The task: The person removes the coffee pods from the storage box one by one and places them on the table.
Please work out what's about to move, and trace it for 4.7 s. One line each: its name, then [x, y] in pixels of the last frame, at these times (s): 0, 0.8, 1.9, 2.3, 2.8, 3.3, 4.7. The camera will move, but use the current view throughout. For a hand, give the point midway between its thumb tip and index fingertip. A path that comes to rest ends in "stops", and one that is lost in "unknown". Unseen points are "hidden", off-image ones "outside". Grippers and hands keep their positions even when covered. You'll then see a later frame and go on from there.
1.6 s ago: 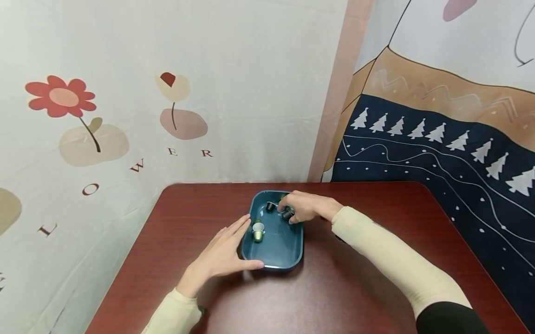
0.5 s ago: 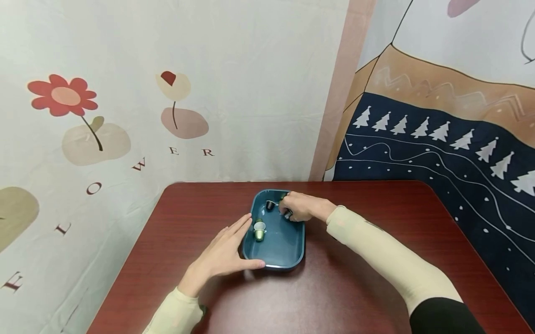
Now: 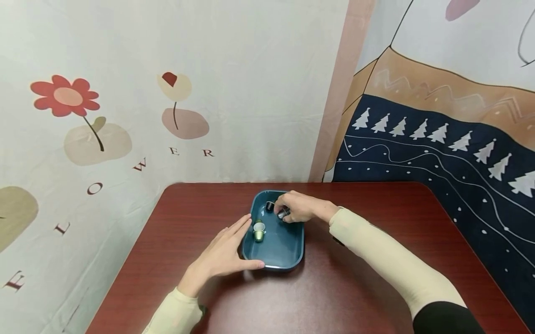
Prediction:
black coffee pod: [284, 213] [283, 213] [290, 209] [298, 208] [313, 205] [328, 204] [359, 206]
right hand: [271, 218] [271, 217] [279, 213] [288, 212] [303, 209] [317, 209] [347, 209]

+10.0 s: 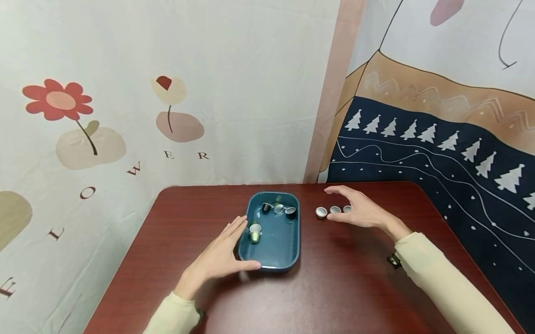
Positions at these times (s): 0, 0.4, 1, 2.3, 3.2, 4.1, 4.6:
right hand: [320, 203] [308, 205] [286, 210] [255, 229] [247, 237] [244, 242] [246, 245]

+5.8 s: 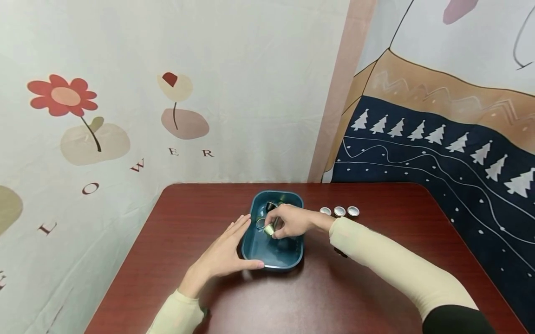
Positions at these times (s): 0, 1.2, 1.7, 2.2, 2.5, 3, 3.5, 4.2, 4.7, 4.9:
light green coffee pod: [271, 228] [286, 212] [303, 207] [319, 203] [328, 202] [347, 200] [368, 202] [373, 205] [370, 207] [368, 209]
right hand: [261, 234] [274, 215] [292, 209] [309, 205] [318, 204] [338, 201] [358, 203] [363, 206] [360, 209] [358, 210]

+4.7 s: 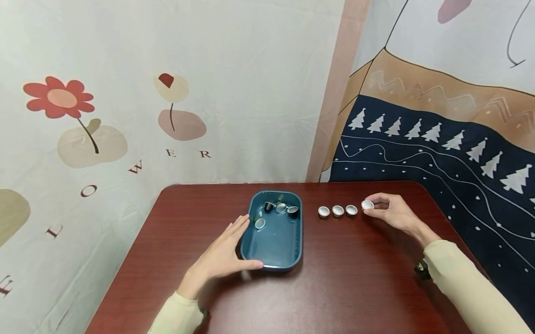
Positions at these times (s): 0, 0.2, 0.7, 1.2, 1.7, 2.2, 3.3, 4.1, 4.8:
right hand: [358, 208] [356, 209] [355, 211] [353, 212] [354, 211] [355, 211] [360, 206] [346, 199] [325, 198]

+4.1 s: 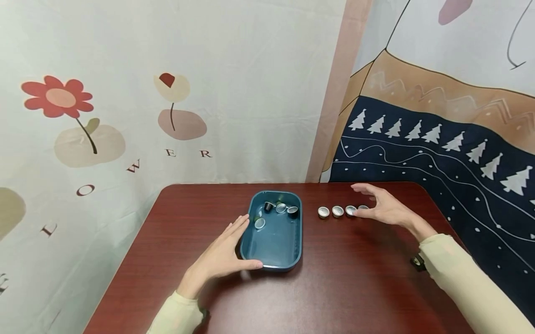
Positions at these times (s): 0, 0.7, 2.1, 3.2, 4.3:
right hand: [345, 200] [325, 198] [277, 209] [255, 218] [249, 223]

